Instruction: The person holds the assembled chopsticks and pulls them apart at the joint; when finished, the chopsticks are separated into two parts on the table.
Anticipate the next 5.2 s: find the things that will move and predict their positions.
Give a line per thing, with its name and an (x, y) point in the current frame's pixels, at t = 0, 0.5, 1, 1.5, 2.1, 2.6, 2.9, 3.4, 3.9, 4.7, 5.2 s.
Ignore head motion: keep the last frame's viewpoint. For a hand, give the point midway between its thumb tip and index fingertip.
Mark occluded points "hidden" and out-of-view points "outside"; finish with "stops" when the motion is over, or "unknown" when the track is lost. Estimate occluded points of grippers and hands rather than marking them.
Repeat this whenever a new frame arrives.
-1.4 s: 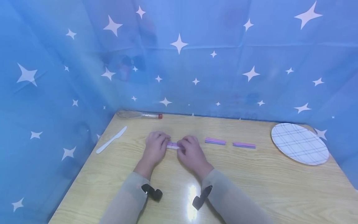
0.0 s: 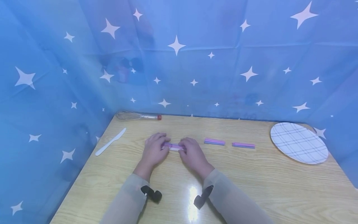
blue chopstick handle half: hidden (165, 145) (167, 142) (166, 141) (167, 144) (168, 146) (171, 147) (177, 150) (187, 152) (205, 149) (213, 147)
blue chopstick tip half: hidden (180, 147) (181, 144) (181, 143) (183, 145) (184, 147) (188, 149) (195, 152) (205, 155) (224, 152) (232, 150)
left hand: (173, 143) (174, 145) (175, 142) (174, 141) (177, 145) (179, 146) (182, 148) (187, 152) (197, 153) (217, 150) (225, 150)
right hand: (183, 148) (183, 149) (186, 146) (185, 144) (187, 145) (188, 148) (192, 151) (199, 154) (208, 155) (229, 153) (238, 152)

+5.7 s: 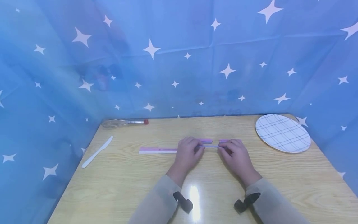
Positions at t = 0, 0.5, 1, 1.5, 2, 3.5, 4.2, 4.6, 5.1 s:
blue chopstick tip half: (219, 147) (219, 146) (220, 147) (223, 146) (227, 145) stops
left hand: (208, 146) (209, 146) (209, 146) (209, 147) (208, 146) (208, 139) (211, 144) (209, 150) (196, 149)
right hand: (223, 147) (224, 147) (225, 146) (228, 146) (231, 146) (235, 144) (235, 144) (229, 145) (218, 146)

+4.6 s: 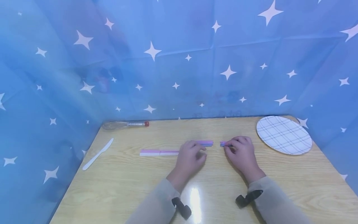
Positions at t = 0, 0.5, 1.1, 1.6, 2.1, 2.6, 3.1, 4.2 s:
left hand: (210, 152) (197, 151) (170, 151) (159, 149) stops
right hand: (231, 146) (219, 148) (194, 150) (175, 153) (176, 151) (176, 153) (176, 153) (177, 149)

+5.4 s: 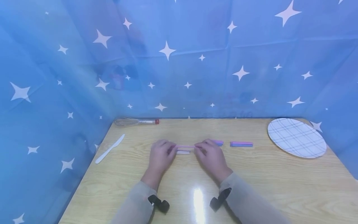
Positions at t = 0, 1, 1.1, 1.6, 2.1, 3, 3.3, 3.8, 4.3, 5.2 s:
pink chopstick handle half: (175, 146) (205, 146) (207, 147) (218, 149) (217, 148) (213, 148) (212, 148) stops
pink chopstick tip half: (193, 147) (224, 146) (226, 146) (238, 150) (238, 149) (239, 149) (240, 150) (242, 149) stops
left hand: (181, 146) (212, 147) (214, 147) (225, 148) (223, 148) (222, 148) (221, 148) (221, 147) (219, 145) (211, 145)
right hand: (199, 148) (231, 147) (233, 147) (245, 151) (244, 151) (247, 151) (248, 150) (251, 150) (251, 148) (257, 146)

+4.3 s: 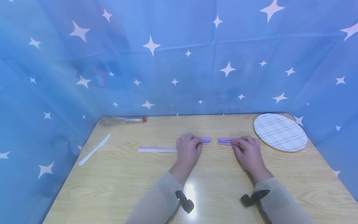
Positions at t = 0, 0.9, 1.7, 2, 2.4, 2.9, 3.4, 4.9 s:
left hand: (207, 142) (200, 142) (201, 142) (200, 142) (199, 142) (190, 142) (170, 144) (160, 148)
right hand: (238, 144) (244, 142) (243, 141) (240, 142) (227, 142) (210, 143) (193, 145) (169, 152)

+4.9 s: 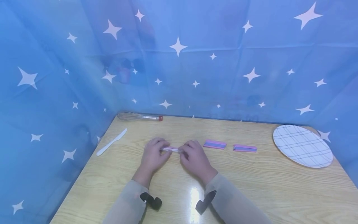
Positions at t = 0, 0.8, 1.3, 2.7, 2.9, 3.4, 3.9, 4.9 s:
assembled pink chopstick: (172, 148) (172, 149) (173, 149) (174, 147) (174, 146) (179, 147) (190, 148) (218, 151)
left hand: (175, 148) (175, 150) (175, 150) (174, 148) (174, 147) (176, 146) (188, 147) (214, 150)
right hand: (184, 153) (186, 151) (186, 151) (186, 149) (187, 149) (193, 149) (204, 150) (236, 155)

